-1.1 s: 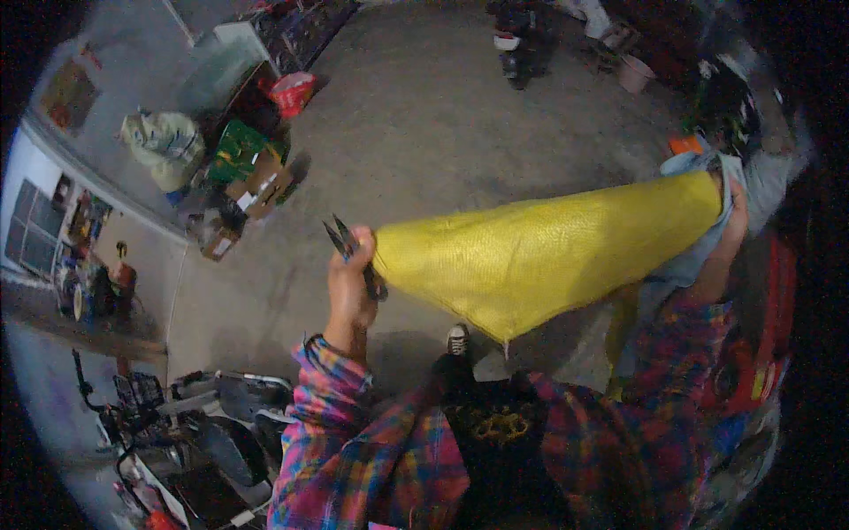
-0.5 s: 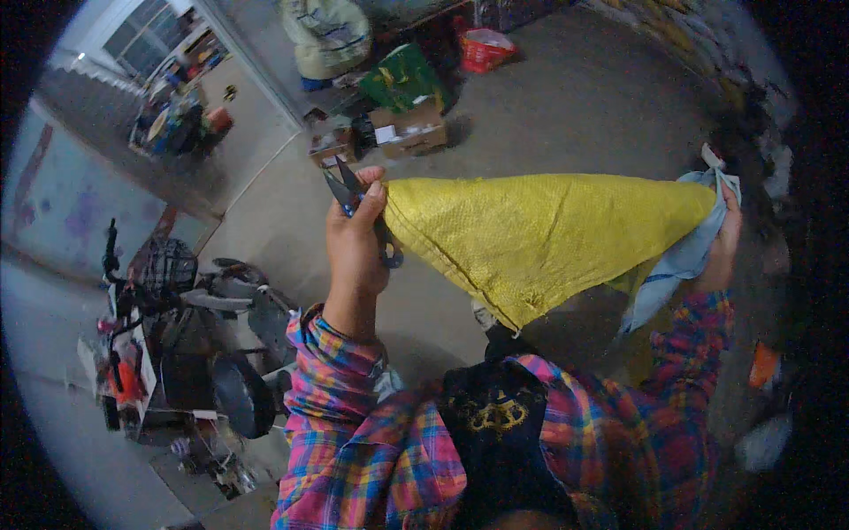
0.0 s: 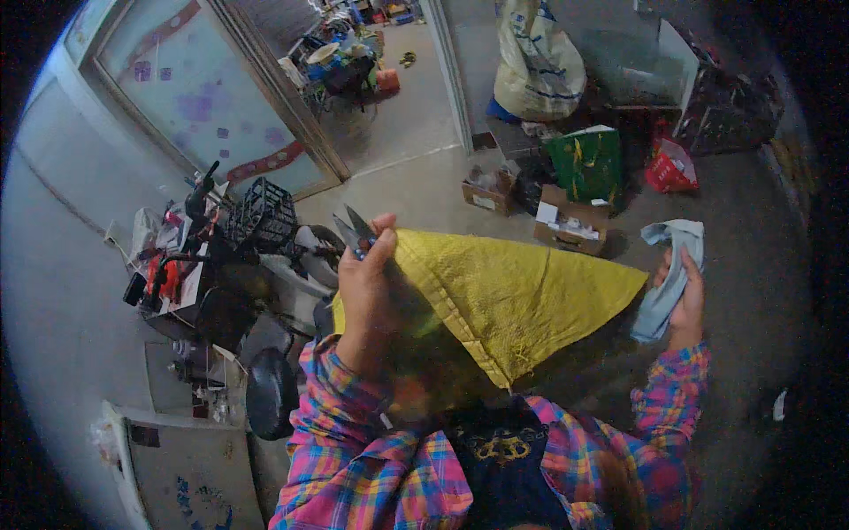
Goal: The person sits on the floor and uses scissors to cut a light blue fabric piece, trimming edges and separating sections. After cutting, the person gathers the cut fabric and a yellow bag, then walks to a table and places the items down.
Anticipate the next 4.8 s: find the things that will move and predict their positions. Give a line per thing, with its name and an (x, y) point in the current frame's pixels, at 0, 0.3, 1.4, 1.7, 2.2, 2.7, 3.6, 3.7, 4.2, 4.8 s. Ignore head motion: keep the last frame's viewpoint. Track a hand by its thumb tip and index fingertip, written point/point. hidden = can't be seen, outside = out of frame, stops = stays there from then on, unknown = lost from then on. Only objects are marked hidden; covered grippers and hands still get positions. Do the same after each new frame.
yellow woven bag: (484, 311) (409, 257) (327, 101) (337, 78) (381, 61) (400, 53) (407, 44) (409, 46) (408, 50) (403, 55)
blue-handled scissors: (365, 246) (368, 192) (336, 75) (348, 60) (354, 56) (357, 68) (361, 71) (360, 73) (359, 86) (362, 85)
light blue fabric piece: (670, 276) (563, 283) (392, 78) (379, 56) (401, 51) (414, 43) (420, 31) (421, 32) (412, 33) (410, 28)
left hand: (386, 227)/(387, 215) (385, 182)/(391, 178) (347, 74)/(352, 74) (357, 56)/(363, 57) (358, 60)/(361, 62) (362, 73)/(361, 74) (365, 77)/(358, 79) (363, 81)/(357, 82) (364, 92)/(357, 94) (369, 94)/(361, 98)
right hand: (685, 250)/(672, 255) (576, 266)/(555, 284) (392, 72)/(395, 73) (370, 67)/(376, 60) (401, 45)/(403, 48) (417, 33)/(420, 37) (421, 21)/(422, 24) (421, 22)/(423, 25) (411, 23)/(416, 26) (408, 22)/(411, 25)

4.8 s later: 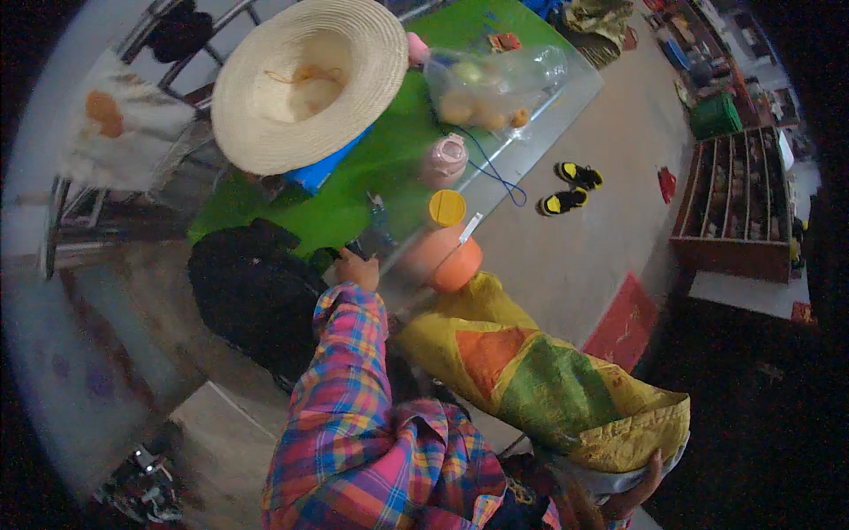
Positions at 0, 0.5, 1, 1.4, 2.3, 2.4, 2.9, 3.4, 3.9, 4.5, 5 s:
yellow woven bag: (547, 378) (562, 398) (349, 522) outside (141, 516) (137, 522) outside outside outside outside outside
light blue fabric piece: (617, 477) hidden hidden hidden hidden hidden hidden outside outside outside outside
dark thread spool: (356, 252) (301, 479) outside hidden outside outside outside outside outside outside outside
left hand: (368, 261)/(339, 246) (319, 447)/(271, 420) outside outside outside outside outside outside outside unknown
right hand: (661, 460)/(658, 440) (620, 386)/(605, 355) (301, 523)/(284, 493) outside/(221, 524) (155, 529)/(149, 513) outside/(146, 520) outside outside outside outside outside

